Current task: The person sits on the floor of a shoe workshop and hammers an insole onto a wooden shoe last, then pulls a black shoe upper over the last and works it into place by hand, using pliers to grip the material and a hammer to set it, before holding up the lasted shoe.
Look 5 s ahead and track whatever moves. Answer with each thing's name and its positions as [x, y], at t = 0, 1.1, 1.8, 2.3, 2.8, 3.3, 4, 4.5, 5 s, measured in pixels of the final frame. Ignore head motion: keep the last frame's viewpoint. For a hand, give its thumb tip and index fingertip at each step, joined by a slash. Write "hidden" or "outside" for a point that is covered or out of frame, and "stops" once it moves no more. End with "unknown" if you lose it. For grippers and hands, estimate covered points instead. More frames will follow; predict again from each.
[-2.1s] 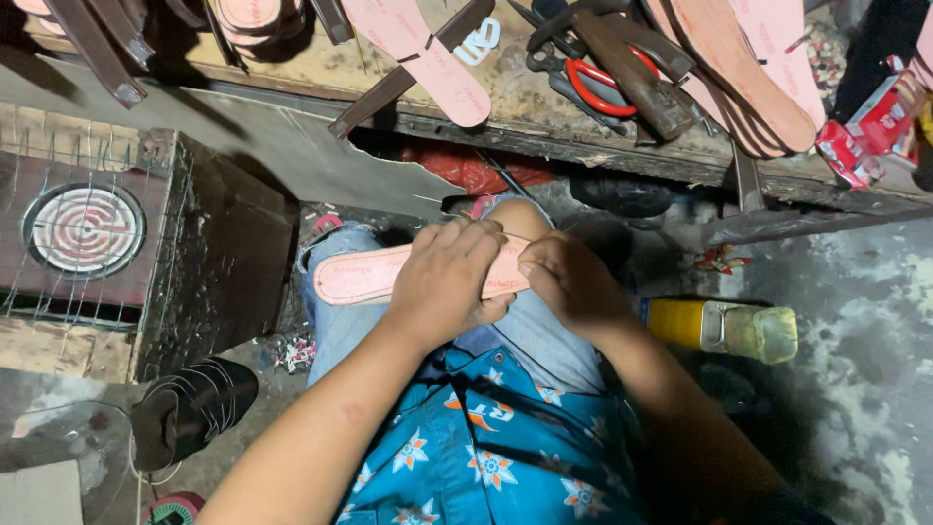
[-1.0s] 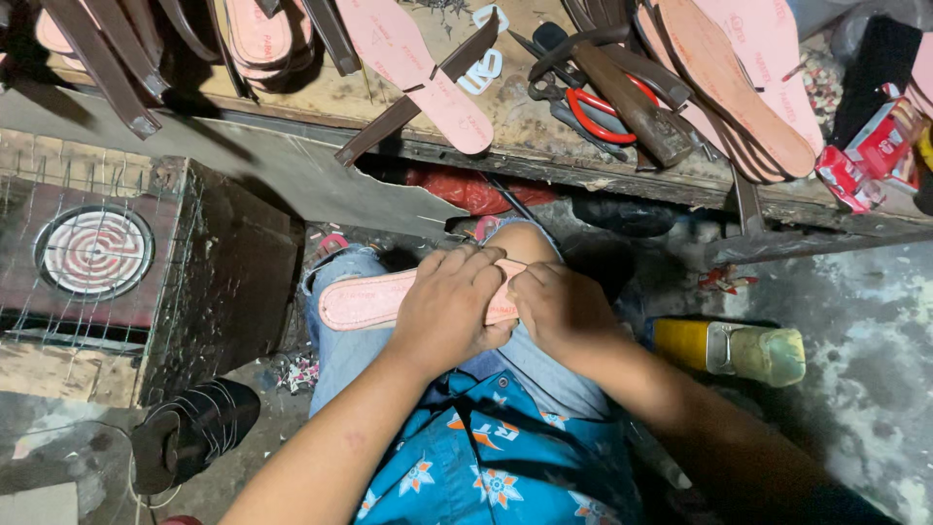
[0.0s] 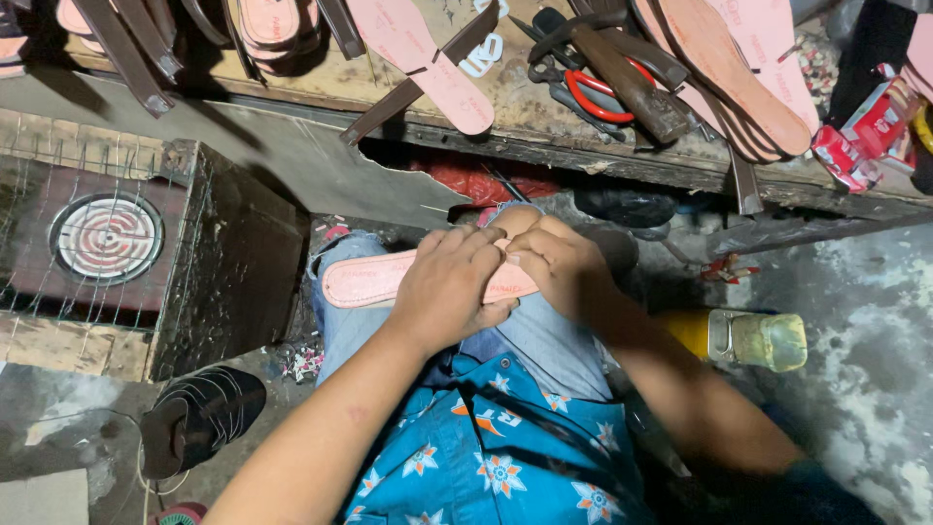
pink insole: [420, 277] [432, 274] [439, 267] [443, 264] [442, 262] [449, 259] stops
wooden shoe last: [411, 298] [423, 295] [427, 290] [430, 287] [428, 286] [433, 283] stops
wooden-handled hammer: [624, 77] [624, 77] [624, 77] [624, 77] [624, 77] [624, 77] [636, 229] [562, 215] [584, 228]
left hand: [508, 310]/[499, 257] [522, 307]/[516, 252] [518, 279]/[519, 256] [521, 274]/[525, 258] [522, 270]/[522, 260] [523, 262]/[524, 259] stops
right hand: [519, 256]/[514, 250] [534, 272]/[535, 264] [535, 268]/[535, 265] [532, 262]/[538, 249] [531, 267]/[540, 233] [588, 158]/[621, 132] [608, 263]/[614, 227] [539, 254]/[562, 238] [570, 260]/[581, 247]

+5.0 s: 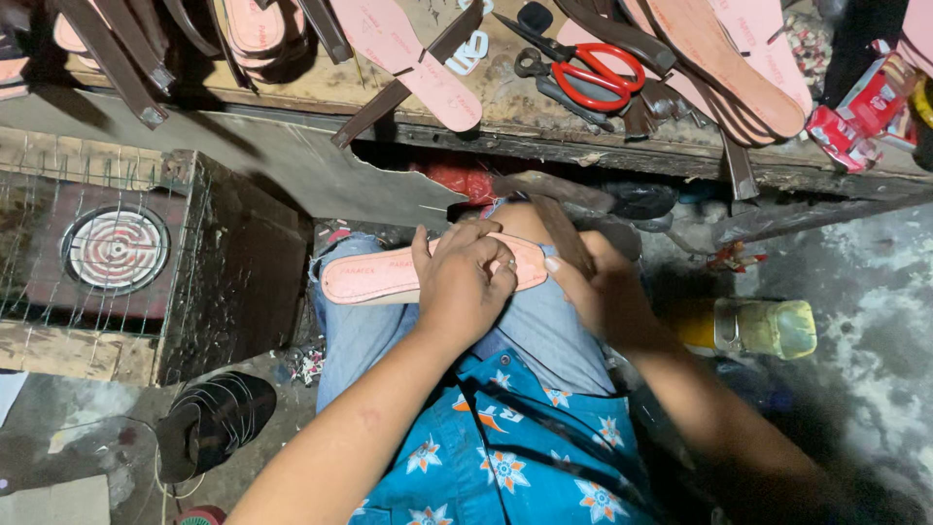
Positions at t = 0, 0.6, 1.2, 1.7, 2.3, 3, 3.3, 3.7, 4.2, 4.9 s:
wooden-handled hammer: [563, 233] [597, 291] [594, 284] [590, 294] [590, 263] [570, 232] [573, 237] [603, 289] [650, 309] [566, 293]
left hand: [507, 272]/[505, 270] [507, 275]/[504, 272] [509, 272]/[511, 262] [508, 270]/[506, 264] [513, 306]/[505, 263] [509, 303]/[501, 242] [511, 305]/[501, 247] stops
right hand: [551, 267]/[563, 253] [591, 326]/[608, 283] [592, 323]/[599, 305] [583, 332]/[594, 295] [572, 305]/[590, 284] [546, 281]/[563, 260] [551, 282]/[568, 260] [594, 319]/[605, 304] [610, 332]/[613, 329] [571, 329]/[588, 318]

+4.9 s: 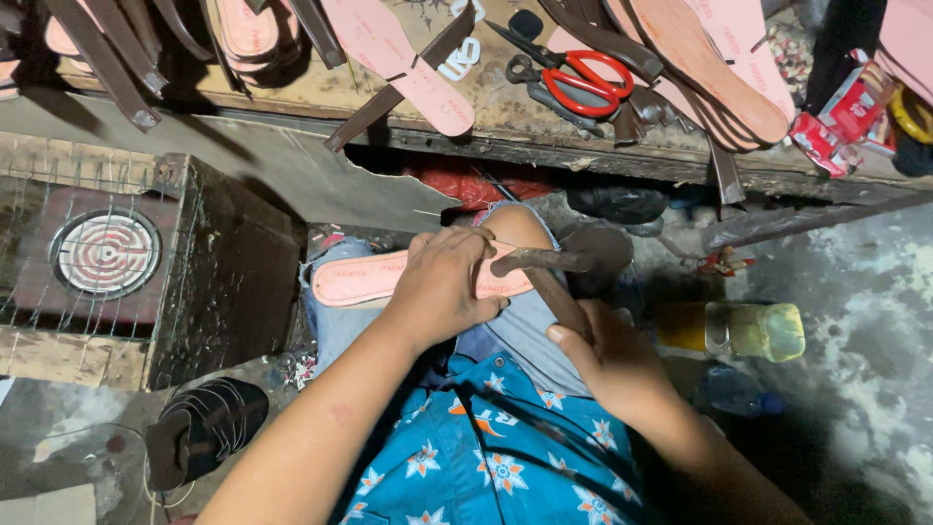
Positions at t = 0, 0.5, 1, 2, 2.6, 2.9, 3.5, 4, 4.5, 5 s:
pink insole: [417, 277] [415, 255] hidden hidden hidden hidden hidden hidden hidden hidden
wooden shoe last: [408, 299] [403, 285] [400, 321] [387, 351] [331, 356] [333, 366] [386, 371] [414, 372] [375, 404] [405, 308]
wooden-handled hammer: [555, 296] [599, 253] [570, 267] [562, 203] [522, 70] [536, 56] [556, 77] stops
left hand: [498, 308]/[486, 255] [475, 282]/[490, 241] [398, 255]/[394, 211] [398, 315]/[405, 266] [330, 279]/[321, 227] [341, 299]/[331, 238] [408, 325]/[382, 256] [435, 382]/[422, 301] [394, 350]/[404, 309] [289, 321]/[343, 301]
right hand: [561, 333]/[578, 322] [587, 303]/[599, 291] [555, 309]/[554, 293] [553, 257]/[551, 201] [520, 115]/[525, 69] [533, 85]/[541, 50] [450, 284]/[429, 257] [469, 344]/[457, 314] [428, 374]/[427, 330] [515, 253]/[502, 249]

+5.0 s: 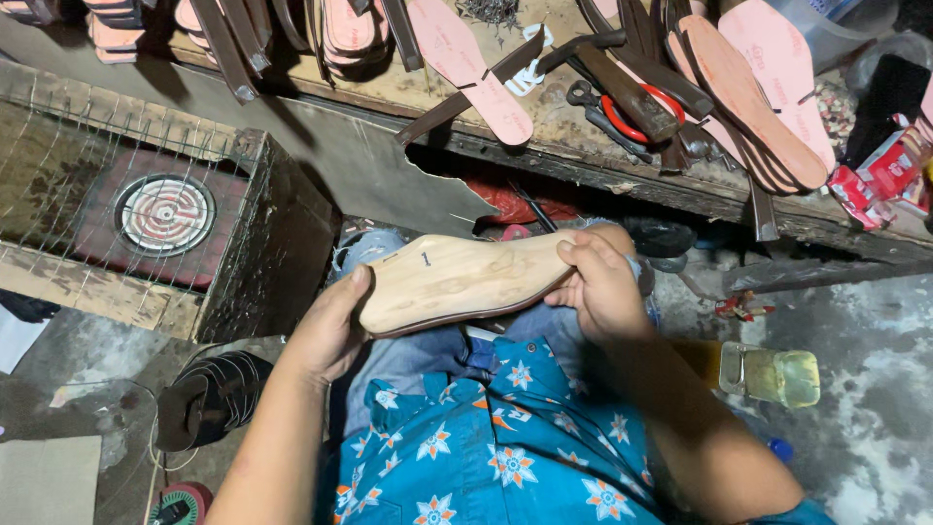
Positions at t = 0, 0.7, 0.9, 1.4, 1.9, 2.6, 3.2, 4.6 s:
pink insole: hidden [360, 284] [225, 297] hidden hidden hidden hidden hidden
wooden shoe last: [464, 280] [325, 287] [183, 323] [64, 421] [92, 278] [108, 232] [87, 184] [76, 386]
left hand: [364, 272]/[407, 267] [266, 345]/[338, 330] [171, 412]/[235, 356] [97, 435]/[67, 427] [125, 309]/[77, 300] [120, 287]/[101, 263] [74, 208]/[86, 195] [178, 353]/[154, 335]
right hand: [573, 244]/[559, 239] [577, 211]/[581, 201] [574, 211]/[582, 202] [567, 214]/[575, 208] [556, 209]/[566, 210] [555, 203]/[566, 204] [551, 197]/[562, 202] [590, 239]/[586, 240]

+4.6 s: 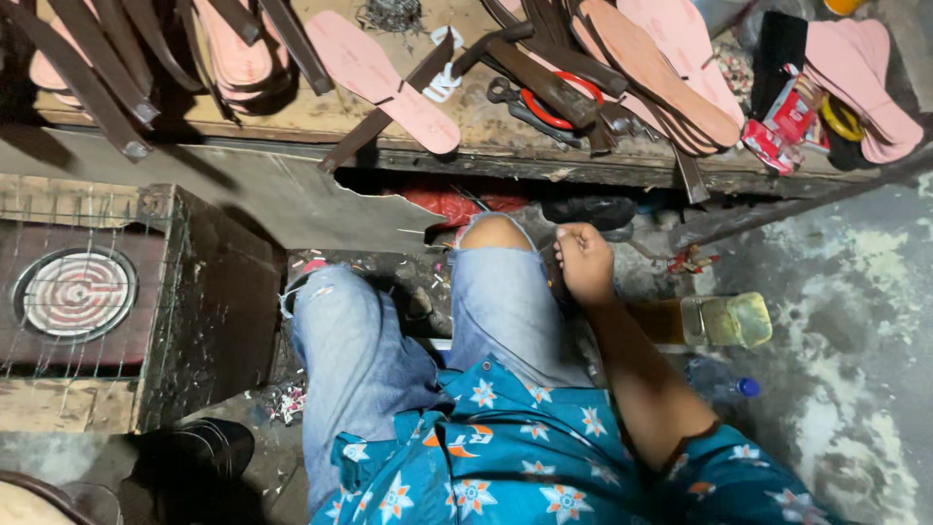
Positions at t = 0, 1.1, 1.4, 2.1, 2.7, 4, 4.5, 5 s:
wooden shoe last: [36, 506] [451, 291] [453, 289] [441, 305] stops
black shoe upper with brown trim: hidden hidden hidden [600, 287] [540, 337] [521, 466] outside [503, 448]
stack of black shoe uppers: hidden [585, 238] [595, 231] [610, 294] [526, 350] [526, 450] [476, 458] [535, 469]
left hand: [151, 438]/[119, 425] [397, 326]/[406, 281] [398, 318]/[395, 277] [573, 376]/[528, 278] [494, 416]/[433, 391] [474, 480]/[444, 415] outside/[405, 512] outside/[479, 497]
right hand: [558, 222]/[555, 225] [565, 274]/[563, 271] [583, 252]/[578, 248] [586, 398]/[593, 392] [607, 433]/[545, 353] [617, 423]/[592, 410] outside/[535, 401] [596, 463]/[604, 437]

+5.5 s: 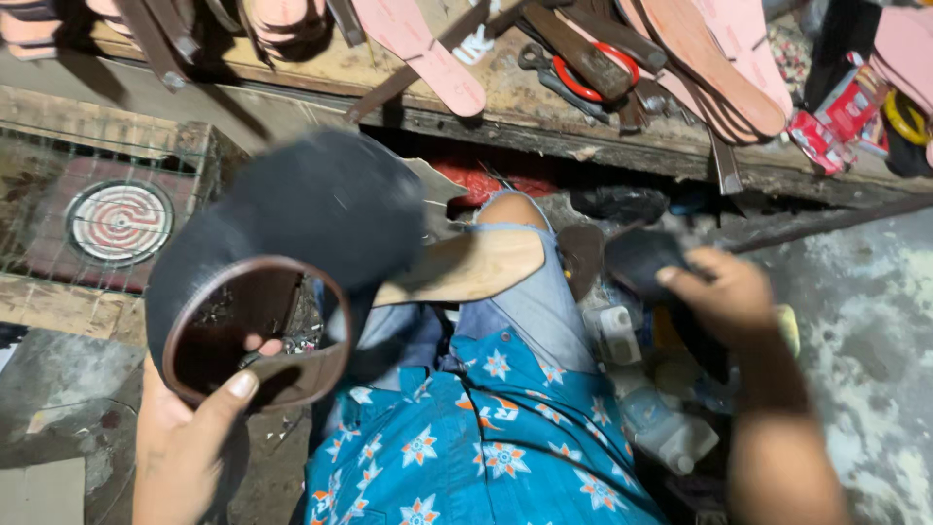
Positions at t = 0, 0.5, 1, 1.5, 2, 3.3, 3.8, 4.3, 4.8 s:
black shoe upper with brown trim: [284, 262] [107, 297] [53, 356] [92, 231] [76, 231] [73, 204] outside [392, 282] [460, 280]
stack of black shoe uppers: [663, 284] [584, 247] hidden hidden hidden hidden hidden hidden hidden
left hand: [246, 379]/[213, 319] [57, 393]/[92, 384] outside/[27, 373] [48, 256]/[75, 252] [56, 258]/[35, 282] [36, 225]/[47, 227] outside [289, 348]/[310, 306] [383, 364]/[357, 268]
right hand: [662, 274]/[673, 266] [565, 248]/[584, 232] [568, 203]/[565, 199] [543, 217]/[543, 211] [534, 211]/[530, 210] [532, 209]/[526, 212] [548, 220]/[541, 220] [513, 273]/[484, 239] [564, 265]/[550, 249]

